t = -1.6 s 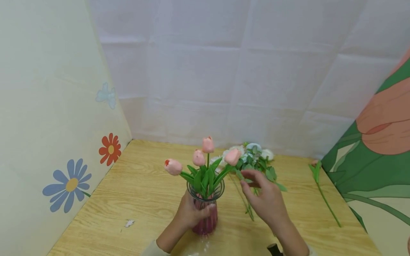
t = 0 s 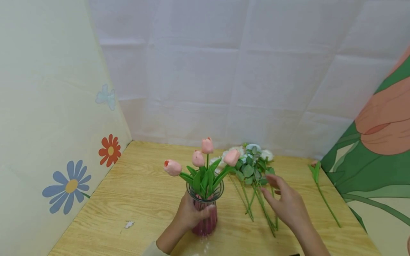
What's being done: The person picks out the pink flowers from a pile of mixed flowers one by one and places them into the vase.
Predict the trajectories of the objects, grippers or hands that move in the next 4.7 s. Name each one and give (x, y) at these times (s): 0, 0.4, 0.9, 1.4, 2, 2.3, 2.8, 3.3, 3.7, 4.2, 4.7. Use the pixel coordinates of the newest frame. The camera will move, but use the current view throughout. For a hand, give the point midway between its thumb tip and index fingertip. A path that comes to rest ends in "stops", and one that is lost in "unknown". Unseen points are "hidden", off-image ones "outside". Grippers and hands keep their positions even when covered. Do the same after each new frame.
right hand: (272, 181) (277, 182) (284, 184) (291, 186) (296, 186) (298, 186) (303, 186) (308, 187) (310, 188) (312, 190) (316, 190)

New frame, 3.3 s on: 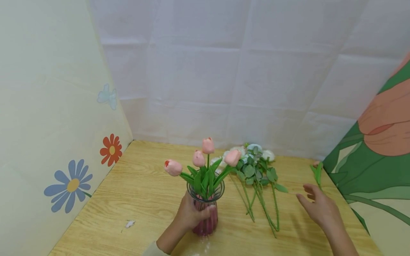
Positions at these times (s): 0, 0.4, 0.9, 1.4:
right hand: (310, 188) (311, 189) (314, 191) (318, 191)

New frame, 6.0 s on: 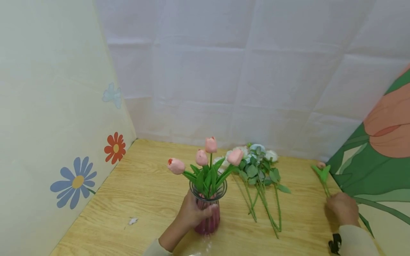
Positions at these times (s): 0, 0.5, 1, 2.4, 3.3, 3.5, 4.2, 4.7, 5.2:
pink tulip with green stem and leaves: hidden hidden (328, 172) (329, 160) (323, 154) (321, 152) (309, 142) (294, 135) (275, 129)

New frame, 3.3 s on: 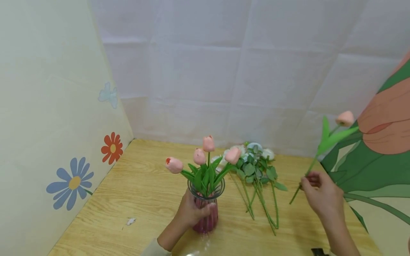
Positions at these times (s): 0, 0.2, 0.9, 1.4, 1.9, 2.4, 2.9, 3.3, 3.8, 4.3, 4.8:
pink tulip with green stem and leaves: (319, 152) (316, 150) (305, 140) (291, 133) (271, 127) (258, 125) (247, 128) (236, 135) (222, 146) (215, 175) (215, 175)
right hand: (314, 177) (309, 175) (294, 169) (279, 165) (261, 162) (247, 161) (237, 163) (230, 170) (221, 176) (221, 180) (237, 181)

